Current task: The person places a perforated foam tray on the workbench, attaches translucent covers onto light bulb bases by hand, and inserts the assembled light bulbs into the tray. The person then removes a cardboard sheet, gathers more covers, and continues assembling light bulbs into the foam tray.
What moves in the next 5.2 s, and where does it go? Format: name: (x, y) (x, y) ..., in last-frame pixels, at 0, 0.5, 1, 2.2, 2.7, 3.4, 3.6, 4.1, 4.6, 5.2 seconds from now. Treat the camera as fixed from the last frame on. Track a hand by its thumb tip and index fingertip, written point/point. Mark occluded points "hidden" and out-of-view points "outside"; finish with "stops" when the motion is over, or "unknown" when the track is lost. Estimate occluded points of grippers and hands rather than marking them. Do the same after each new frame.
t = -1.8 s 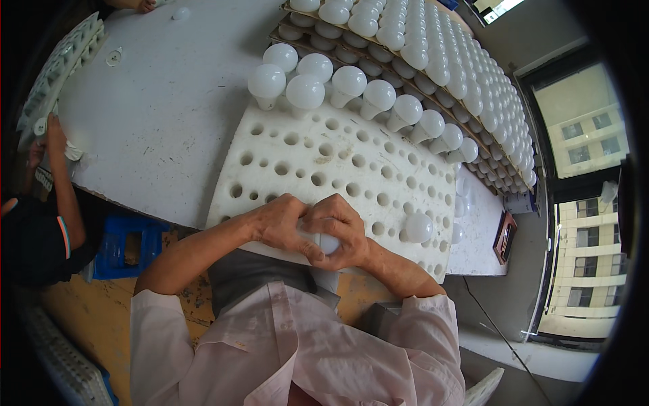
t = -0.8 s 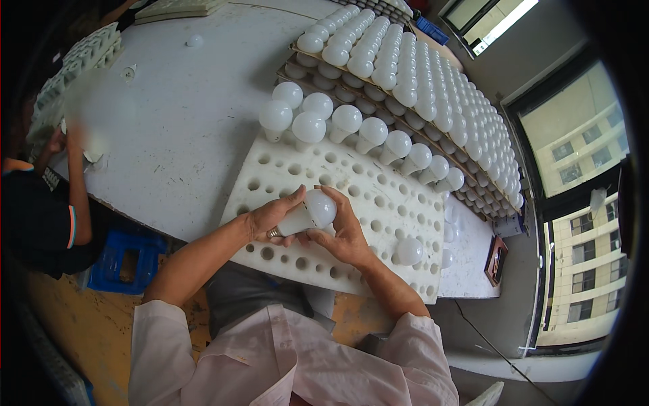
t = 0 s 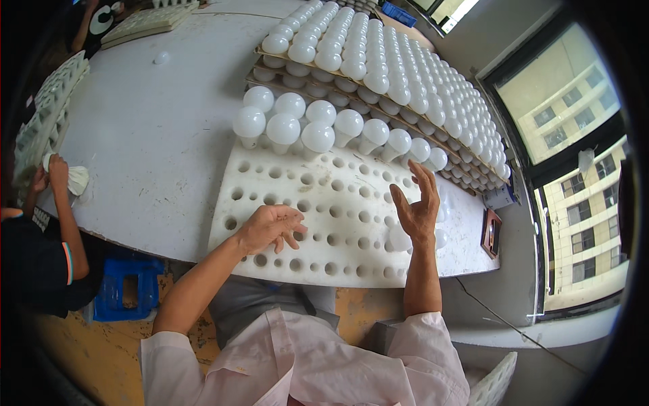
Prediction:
white perforated foam tray: (319, 211) (334, 221) (313, 215) (292, 209) (306, 209) (306, 206) (299, 210) stops
translucent dome bulb cover: hidden hidden hidden hidden hidden hidden hidden (411, 188) (406, 198) (343, 223)
left hand: (297, 219)/(302, 223) (236, 244)/(221, 209) (191, 227)/(197, 217) (151, 237)/(157, 225) (166, 229)/(172, 219) (181, 220)/(193, 216) (184, 225)/(192, 220) (194, 225)/(199, 219) (189, 228)/(195, 222) (179, 232)/(187, 227)
right hand: (389, 190)/(408, 163) (428, 255)/(434, 246) (408, 248)/(412, 237) (384, 242)/(390, 226) (394, 243)/(401, 228) (415, 191)/(421, 172) (415, 188)/(419, 174) (407, 192)/(418, 174) (396, 208)/(402, 183) (342, 240)/(348, 204)

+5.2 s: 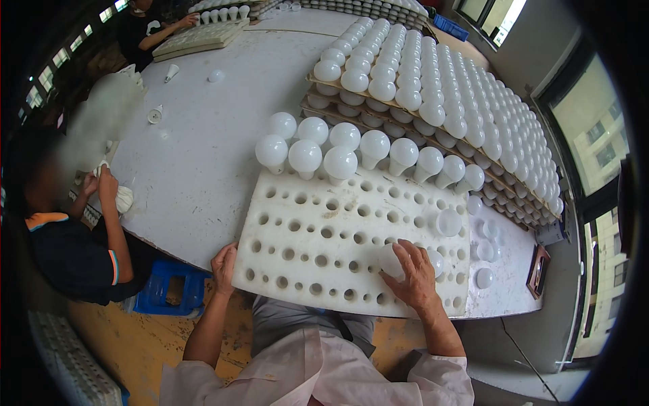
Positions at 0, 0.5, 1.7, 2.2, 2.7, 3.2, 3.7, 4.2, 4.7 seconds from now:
translucent dome bulb cover: (393, 261) (393, 262) (384, 266) (380, 271) (369, 277) (365, 287) (366, 274) (396, 170) (378, 170)
white conical bulb base: hidden (198, 164) (346, 268) (347, 271) (345, 274) (344, 279) (345, 269) (382, 184) (371, 186)
left hand: (234, 250)/(243, 245) (210, 220)/(202, 202) (344, 292)/(344, 271) (346, 295)/(345, 276) (344, 296)/(342, 278) (348, 298)/(349, 272) (354, 282)/(348, 275) (356, 263)/(355, 255) (354, 265)/(353, 260)
right hand: (390, 276)/(400, 244) (388, 270)/(398, 242) (371, 291)/(380, 245) (366, 296)/(370, 254) (356, 299)/(359, 251) (346, 291)/(350, 271) (347, 280)/(354, 259) (382, 184)/(400, 152) (443, 219)/(460, 196)

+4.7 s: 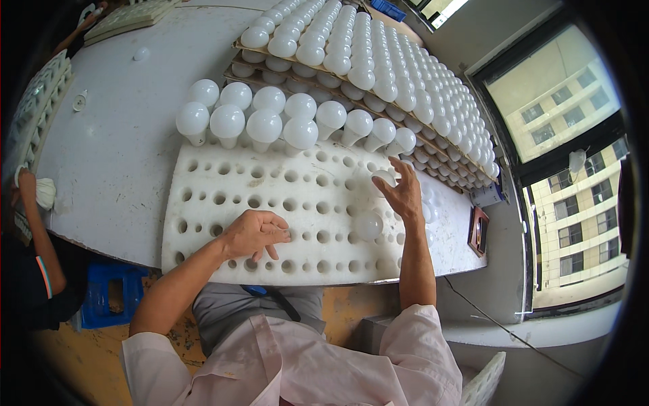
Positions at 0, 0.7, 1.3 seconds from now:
translucent dome bulb cover: (382, 184) (320, 212) (328, 200)
left hand: (285, 236)/(283, 231) (305, 229)/(301, 205) (203, 177)/(197, 147)
right hand: (374, 181)/(390, 157) (313, 238)/(318, 191) (318, 223)/(328, 179)

